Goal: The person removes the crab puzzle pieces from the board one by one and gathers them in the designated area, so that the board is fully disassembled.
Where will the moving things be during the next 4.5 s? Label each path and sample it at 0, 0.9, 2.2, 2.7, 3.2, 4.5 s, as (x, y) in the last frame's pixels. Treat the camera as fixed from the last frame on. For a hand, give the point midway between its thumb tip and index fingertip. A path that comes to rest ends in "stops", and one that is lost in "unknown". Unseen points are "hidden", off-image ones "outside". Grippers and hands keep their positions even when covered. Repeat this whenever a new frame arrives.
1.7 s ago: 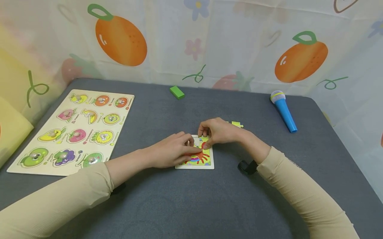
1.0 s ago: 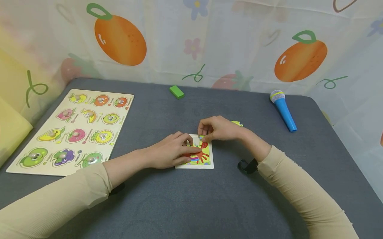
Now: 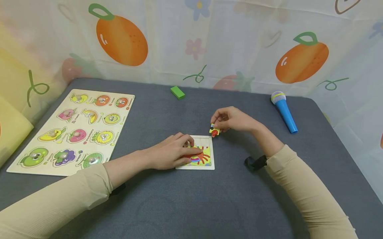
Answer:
yellow puzzle piece with red crab claw: (214, 131) (247, 124) (250, 128) stops
left hand: (193, 156) (193, 160) (188, 151) (183, 148) stops
right hand: (210, 125) (242, 118) (245, 121) (238, 116) (212, 125) (184, 150)

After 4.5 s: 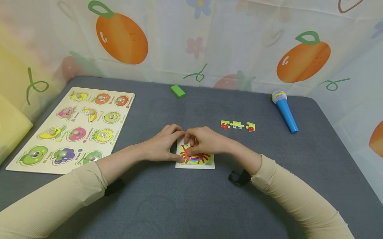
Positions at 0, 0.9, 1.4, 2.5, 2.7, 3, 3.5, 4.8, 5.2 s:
puzzle piece with crab's left side: (185, 149) (185, 149) (185, 149) (186, 146) (186, 146) (190, 142) (204, 130) (225, 136) (226, 135)
right hand: (184, 149) (185, 149) (184, 148) (184, 144) (184, 144) (189, 139) (202, 127) (223, 132) (224, 133)

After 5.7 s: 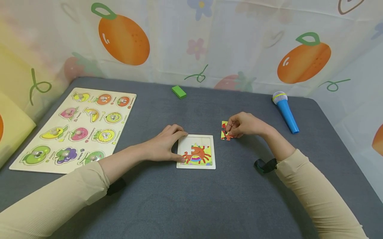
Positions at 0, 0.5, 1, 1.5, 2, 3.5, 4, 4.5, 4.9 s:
right hand: (225, 133) (226, 132) (213, 131) (197, 140) (194, 146) stops

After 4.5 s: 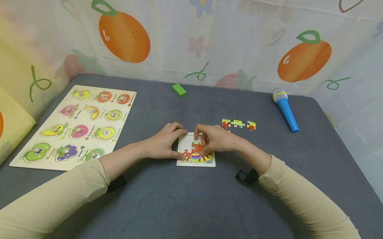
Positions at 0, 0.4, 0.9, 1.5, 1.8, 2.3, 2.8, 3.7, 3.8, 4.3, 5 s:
orange puzzle piece with crab's face: (196, 147) (198, 146) (198, 145) (205, 132) (214, 127) (228, 128) (238, 133) (239, 136) stops
right hand: (195, 147) (194, 147) (194, 142) (204, 127) (214, 121) (226, 122) (235, 127) (235, 131) (234, 131) (234, 131) (229, 129)

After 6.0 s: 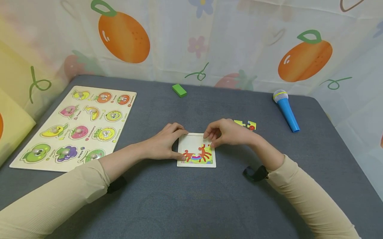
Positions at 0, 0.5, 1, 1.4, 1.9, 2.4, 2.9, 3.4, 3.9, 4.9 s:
puzzle piece with crab's right side: (206, 149) (206, 149) (205, 148) (205, 148) (206, 148) (206, 148) (206, 148) (205, 148) (205, 148) (238, 132)
left hand: (184, 145) (184, 145) (184, 145) (184, 145) (184, 145) (184, 145) (184, 145) (194, 146) (200, 146) (200, 146)
right hand: (204, 143) (202, 148) (201, 150) (201, 150) (202, 150) (201, 150) (202, 150) (203, 148) (203, 148) (236, 130)

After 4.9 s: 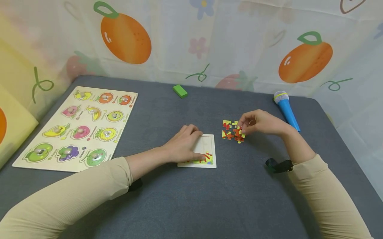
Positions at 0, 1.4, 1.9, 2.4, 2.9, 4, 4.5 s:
puzzle piece with crab's right side: (239, 132) (252, 137) stops
left hand: (201, 146) (190, 145) (184, 148) stops
right hand: (236, 131) (248, 135) (245, 134) (218, 135) (194, 146) (187, 157) (187, 157)

